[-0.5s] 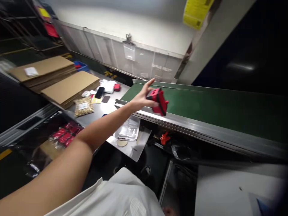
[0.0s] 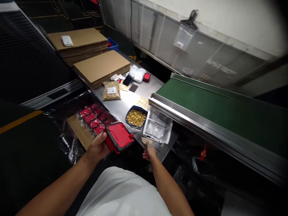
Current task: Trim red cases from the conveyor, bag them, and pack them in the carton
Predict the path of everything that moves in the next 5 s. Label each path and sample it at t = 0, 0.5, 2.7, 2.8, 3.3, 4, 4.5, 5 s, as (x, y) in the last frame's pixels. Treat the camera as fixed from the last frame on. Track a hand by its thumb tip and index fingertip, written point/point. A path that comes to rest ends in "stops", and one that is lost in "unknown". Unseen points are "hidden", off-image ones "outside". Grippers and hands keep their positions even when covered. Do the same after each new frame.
red plastic case with black trim: (119, 137) (95, 133) (79, 143) (80, 140) (111, 127) (132, 132) (115, 127) (107, 144)
flat beige round pad: (146, 141) (120, 139) (136, 139) (135, 139) hidden hidden hidden (132, 137)
left hand: (109, 131)/(116, 124) (88, 119)/(107, 118) (68, 121)/(99, 122) (63, 124)/(93, 118) (73, 147)/(102, 104) (111, 145)/(123, 113) (100, 114)/(116, 106) (95, 128)/(114, 120)
right hand: (148, 143)/(145, 152) (138, 140)/(139, 147) (141, 138)/(141, 143) (138, 140)/(140, 146) (115, 148)/(139, 115) (141, 159)/(156, 124) (156, 149)/(158, 147) (158, 150)/(160, 151)

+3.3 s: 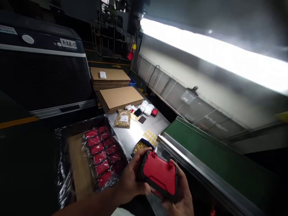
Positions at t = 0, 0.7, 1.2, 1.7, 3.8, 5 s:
red plastic case with black trim: (159, 175) (172, 182) (149, 170) (142, 188) (162, 215) (164, 207)
metal nail clipper: (163, 197) (163, 197) (163, 197) (165, 200) hidden outside
left hand: (148, 194)/(148, 150) (168, 195)/(161, 159) (142, 156)/(146, 147) (136, 169)/(144, 160) outside/(154, 188) outside/(176, 192)
right hand: (164, 197)/(173, 164) (189, 214)/(184, 174) (163, 199)/(165, 196) (163, 201)/(164, 202) unknown

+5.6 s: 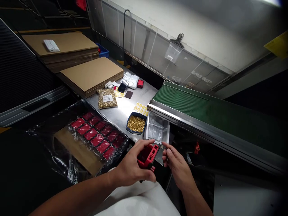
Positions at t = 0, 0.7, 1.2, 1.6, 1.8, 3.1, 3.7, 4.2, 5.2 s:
red plastic case with black trim: (148, 157) (146, 155) (149, 170) (149, 169) (150, 170) (151, 177) (149, 175) (148, 172) (130, 177)
metal nail clipper: (164, 150) (166, 153) (175, 159) (175, 159) (174, 160) (179, 167) (177, 162) (172, 163) (163, 160)
left hand: (159, 182)/(155, 141) (157, 176)/(153, 140) (148, 185)/(160, 150) (148, 185)/(160, 150) (147, 185)/(162, 150) (146, 191)/(165, 157) (145, 189)/(163, 156) (147, 188)/(160, 154) (133, 161)/(130, 156)
right hand: (169, 149)/(164, 143) (169, 158)/(174, 143) (176, 165)/(181, 153) (175, 165)/(180, 155) (175, 166)/(180, 157) (180, 171)/(185, 166) (178, 170)/(184, 162) (173, 168)/(178, 160) (162, 160)/(163, 160)

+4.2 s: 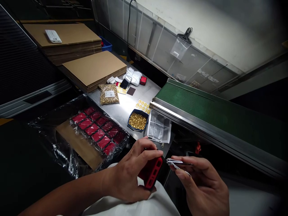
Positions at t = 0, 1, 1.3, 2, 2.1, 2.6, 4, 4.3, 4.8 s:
red plastic case with black trim: (151, 171) (130, 173) (128, 174) (140, 164) (141, 164) (139, 165) (144, 175) (146, 164) (158, 163)
metal nail clipper: (177, 163) (163, 158) (165, 155) (152, 154) (149, 154) (143, 152) (149, 157) (153, 174) (167, 146)
left hand: (149, 188)/(165, 154) (134, 159)/(130, 153) (127, 157)/(127, 160) (138, 142)/(146, 152) (136, 139)/(147, 149) (135, 135)/(149, 146) (137, 140)/(153, 154) (134, 140)/(152, 150) (150, 158)/(154, 146)
right hand: (178, 169)/(184, 161) (162, 158)/(163, 158) (165, 158)/(165, 157) (150, 155)/(150, 155) (148, 157)/(148, 157) (143, 156)/(143, 155) (154, 163)/(149, 155) (156, 178)/(155, 168) (173, 144)/(165, 146)

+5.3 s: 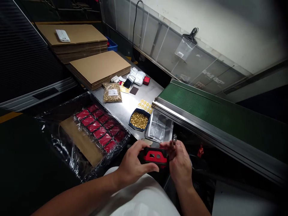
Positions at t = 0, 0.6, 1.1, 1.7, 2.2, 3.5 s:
red plastic case with black trim: (154, 158) (159, 158) (160, 164) (161, 173) (161, 169) (138, 162)
metal nail clipper: (174, 140) (177, 143) (171, 145) (172, 146) (192, 152) (158, 150)
left hand: (160, 169)/(152, 151) (157, 161)/(154, 149) (159, 151)/(149, 160) (164, 162)/(161, 157) (166, 177)/(162, 151) (126, 145)/(149, 154)
right hand: (177, 142)/(168, 145) (181, 144)/(173, 145) (176, 143)/(169, 145) (178, 148)/(171, 149) (195, 156)/(187, 151) (156, 151)/(157, 153)

